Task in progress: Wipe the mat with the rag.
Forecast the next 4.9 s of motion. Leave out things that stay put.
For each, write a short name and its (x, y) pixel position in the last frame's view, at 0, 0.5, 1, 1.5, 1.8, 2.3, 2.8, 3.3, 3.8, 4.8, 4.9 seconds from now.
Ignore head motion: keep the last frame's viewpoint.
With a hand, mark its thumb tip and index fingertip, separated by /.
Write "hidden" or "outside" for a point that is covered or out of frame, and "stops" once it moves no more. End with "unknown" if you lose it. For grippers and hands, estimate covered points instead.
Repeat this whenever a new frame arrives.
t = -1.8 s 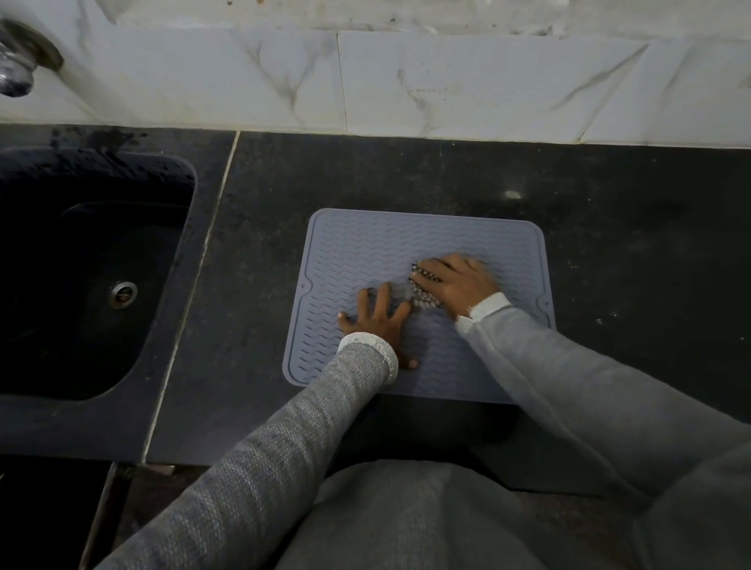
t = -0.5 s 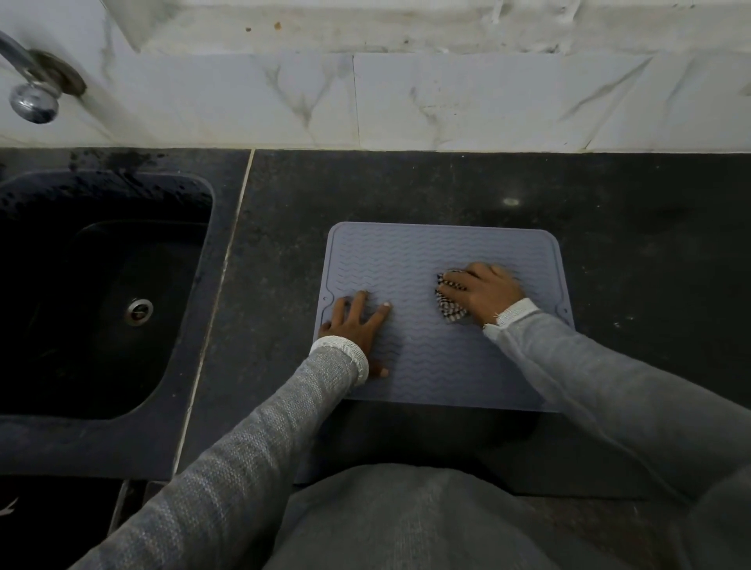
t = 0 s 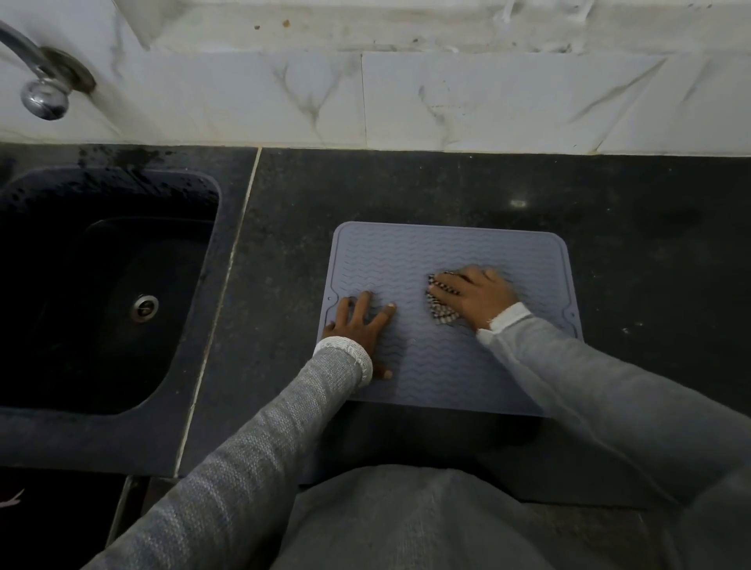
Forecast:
black and white checkered rag: (444, 302) (434, 297) (405, 291) (418, 286) (439, 303) (418, 302) (448, 305) (383, 303) (374, 297) (393, 298) (362, 295)
left hand: (387, 373)/(391, 302) (387, 372)/(391, 302) (389, 373)/(390, 303) (388, 373)/(391, 302) (388, 374)/(391, 302) (387, 374)/(389, 302) (379, 365)/(381, 293) (350, 362)/(340, 275) stops
right hand: (460, 317)/(437, 292) (438, 300)/(417, 277) (410, 293)/(390, 271) (427, 289)/(406, 268) (452, 314)/(427, 290) (425, 306)/(404, 283) (457, 314)/(438, 290) (389, 307)/(368, 285) (379, 299)/(359, 276) (394, 296)/(377, 277) (365, 293)/(349, 273)

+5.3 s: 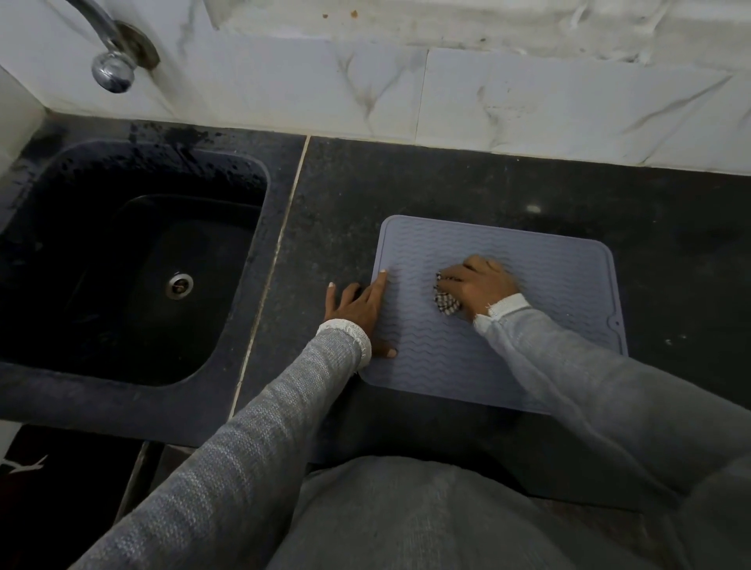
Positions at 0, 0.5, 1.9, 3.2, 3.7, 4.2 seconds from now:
black and white checkered rag: (449, 299) (450, 298) (425, 307) (416, 315) (433, 328) (447, 334)
left hand: (395, 351)/(382, 266) (396, 350)/(386, 271) (369, 330)/(370, 262) stops
right hand: (456, 304)/(440, 282) (466, 317)/(450, 294) (432, 307)/(414, 284) (425, 319)/(408, 298) (456, 340)/(437, 320) (462, 334)/(451, 332)

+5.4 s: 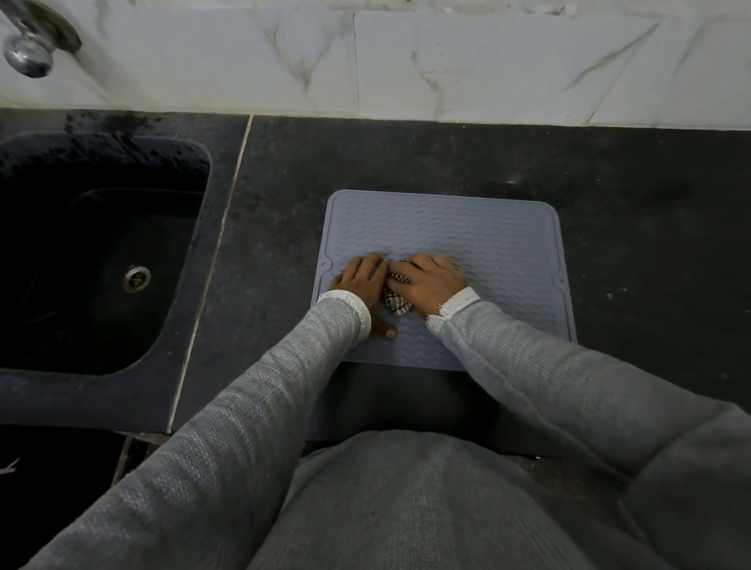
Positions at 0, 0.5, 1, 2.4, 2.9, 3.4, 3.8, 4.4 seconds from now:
black and white checkered rag: (399, 297) (419, 287) (454, 293) (480, 296) (491, 295) (512, 305) (473, 302) (482, 304)
left hand: (393, 334)/(385, 259) (391, 335)/(384, 258) (390, 335)/(384, 258) (390, 335)/(383, 258) (447, 336)/(449, 258) (449, 341)/(446, 262) stops
right hand: (402, 290)/(389, 274) (439, 298)/(420, 279) (473, 307)/(453, 285) (502, 315)/(481, 293) (507, 311)/(485, 283) (530, 326)/(512, 301) (486, 316)/(471, 297) (496, 327)/(481, 301)

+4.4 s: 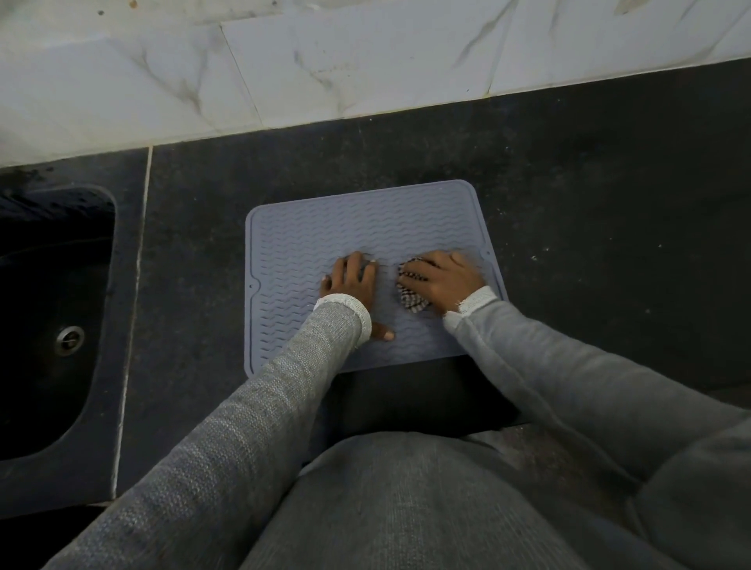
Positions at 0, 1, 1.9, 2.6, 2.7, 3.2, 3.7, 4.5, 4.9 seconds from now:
black and white checkered rag: (414, 293) (446, 276) (484, 287) (473, 288) (443, 290) (468, 293) (478, 293) (465, 301) (380, 321)
left hand: (390, 336)/(372, 259) (390, 336)/(373, 259) (390, 336)/(374, 259) (390, 335)/(374, 259) (390, 336)/(374, 259) (390, 337)/(374, 258) (390, 337)/(374, 259) (382, 341)/(366, 269) (358, 356)/(345, 284)
right hand: (432, 312)/(412, 290) (465, 290)/(441, 267) (510, 309)/(484, 291) (495, 307)/(470, 288) (465, 308)/(440, 289) (488, 309)/(465, 291) (503, 316)/(475, 295) (488, 332)/(464, 305) (393, 332)/(380, 329)

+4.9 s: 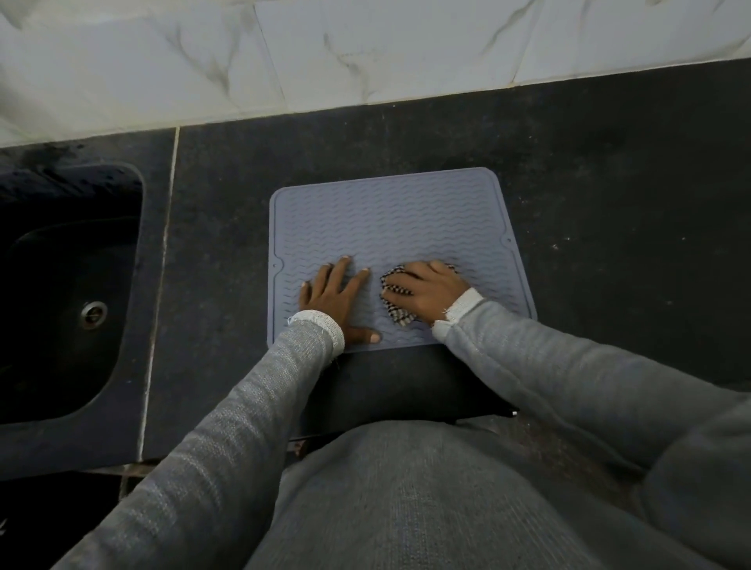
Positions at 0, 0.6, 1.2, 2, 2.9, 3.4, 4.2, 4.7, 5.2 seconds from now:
black and white checkered rag: (400, 302) (388, 305) (381, 307) (417, 300) (352, 313) (349, 310) (390, 307) (370, 311) (379, 308)
left hand: (377, 336)/(366, 265) (378, 338)/(365, 266) (379, 339)/(365, 265) (329, 350)/(331, 277) (330, 351)/(330, 276) (329, 351)/(329, 275) (329, 351)/(329, 277) (329, 351)/(328, 276) (286, 356)/(286, 273)
right hand: (413, 313)/(400, 310) (400, 319)/(390, 316) (395, 330)/(381, 318) (439, 315)/(413, 297) (361, 319)/(354, 319) (359, 310)/(355, 318) (397, 307)/(392, 307) (376, 322)/(369, 317) (399, 334)/(374, 311)

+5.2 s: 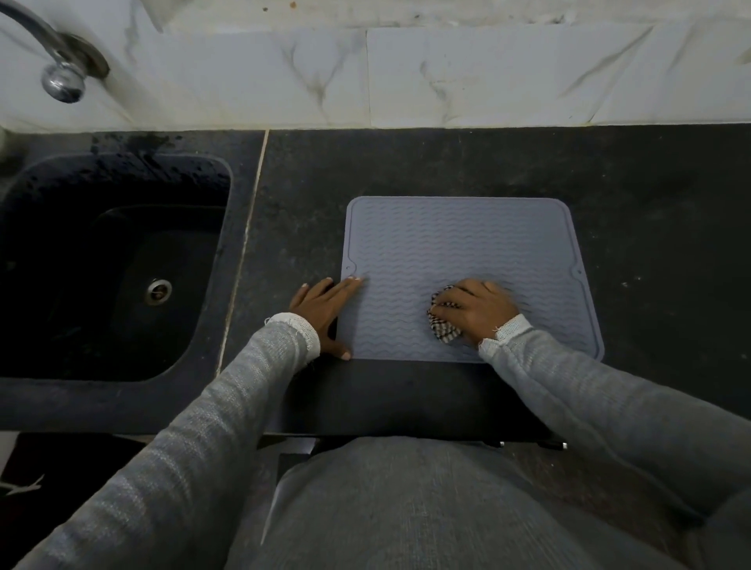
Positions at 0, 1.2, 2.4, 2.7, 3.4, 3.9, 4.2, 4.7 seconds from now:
black and white checkered rag: (446, 321) (422, 318) (385, 332) (401, 344) (440, 342) (460, 340) (408, 334) (471, 336)
left hand: (350, 354)/(360, 276) (352, 356)/(353, 274) (351, 357)/(352, 275) (350, 356)/(351, 275) (352, 356)/(351, 275) (352, 356)/(351, 274) (351, 355)/(351, 274) (373, 348)/(371, 278)
right hand: (463, 349)/(441, 323) (441, 327)/(422, 320) (395, 342)/(379, 333) (404, 339)/(395, 340) (441, 336)/(433, 339) (469, 350)/(453, 338) (420, 352)/(407, 343) (474, 340)/(458, 337)

